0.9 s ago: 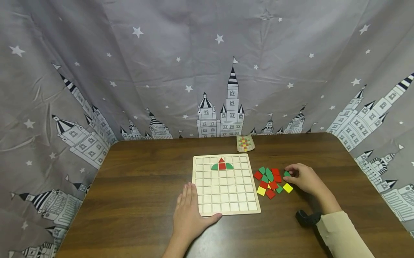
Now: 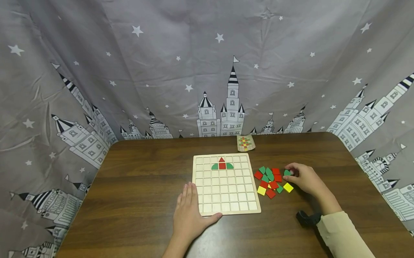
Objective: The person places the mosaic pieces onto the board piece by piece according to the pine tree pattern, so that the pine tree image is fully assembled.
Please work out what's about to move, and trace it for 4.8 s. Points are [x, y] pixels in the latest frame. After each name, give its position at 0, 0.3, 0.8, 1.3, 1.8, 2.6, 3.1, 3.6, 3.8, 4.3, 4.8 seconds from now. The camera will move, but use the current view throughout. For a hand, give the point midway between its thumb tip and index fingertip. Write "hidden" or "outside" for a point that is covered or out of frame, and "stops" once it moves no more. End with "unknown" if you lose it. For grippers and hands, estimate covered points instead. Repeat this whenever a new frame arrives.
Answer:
green quarter-circle tile: [287, 173] [287, 173] [286, 173] [257, 164] [229, 164] [209, 170] [208, 172] stops
right hand: [276, 174] [276, 174] [275, 174] [246, 166] [218, 165] [199, 172] stops

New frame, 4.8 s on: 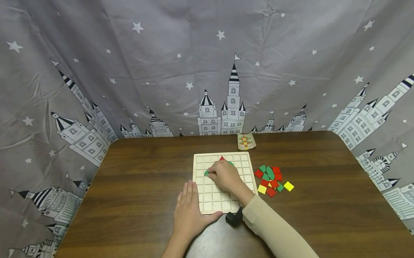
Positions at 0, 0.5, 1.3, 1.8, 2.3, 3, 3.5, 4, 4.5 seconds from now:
red square tile: [276, 170] [276, 170] [276, 170] [277, 169] [280, 167] [282, 168] [282, 167] [262, 159] [225, 163]
right hand: [200, 174] [205, 173] [263, 162] [269, 164] [270, 167] [271, 169] [272, 168] [251, 160] [216, 165]

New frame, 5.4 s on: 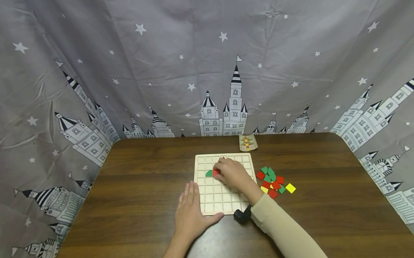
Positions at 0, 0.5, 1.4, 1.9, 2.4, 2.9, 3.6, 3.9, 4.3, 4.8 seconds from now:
right hand: [207, 174] [206, 173] [207, 174] [207, 174] [207, 175] [207, 175] [207, 175] [207, 174] [207, 175] [221, 171]

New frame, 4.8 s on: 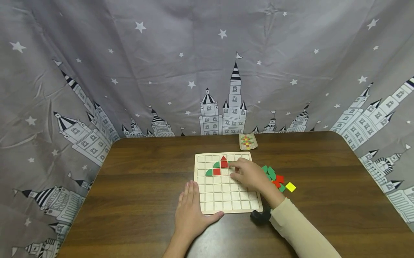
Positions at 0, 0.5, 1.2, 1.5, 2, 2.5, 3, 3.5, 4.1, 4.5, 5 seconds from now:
yellow square tile: [291, 187] [291, 187] [289, 187] [290, 186] [291, 185] [291, 184] [287, 180] [255, 171] [226, 172] stops
right hand: [221, 170] [269, 161] [280, 180] [282, 185] [282, 185] [281, 185] [276, 181] [244, 172] [216, 173] stops

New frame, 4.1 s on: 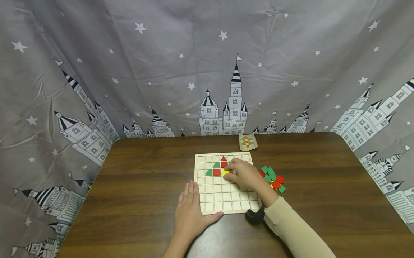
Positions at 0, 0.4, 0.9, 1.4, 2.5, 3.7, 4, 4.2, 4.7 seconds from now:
right hand: [216, 173] [215, 174] [214, 173] [214, 173] [214, 173] [252, 174] stops

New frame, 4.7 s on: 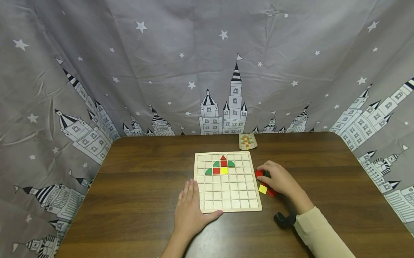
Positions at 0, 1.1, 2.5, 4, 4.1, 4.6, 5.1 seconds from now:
red square tile: [259, 173] [233, 173] stops
right hand: [249, 173] [221, 174] [221, 172] [230, 168] [239, 163] [256, 166] [254, 167]

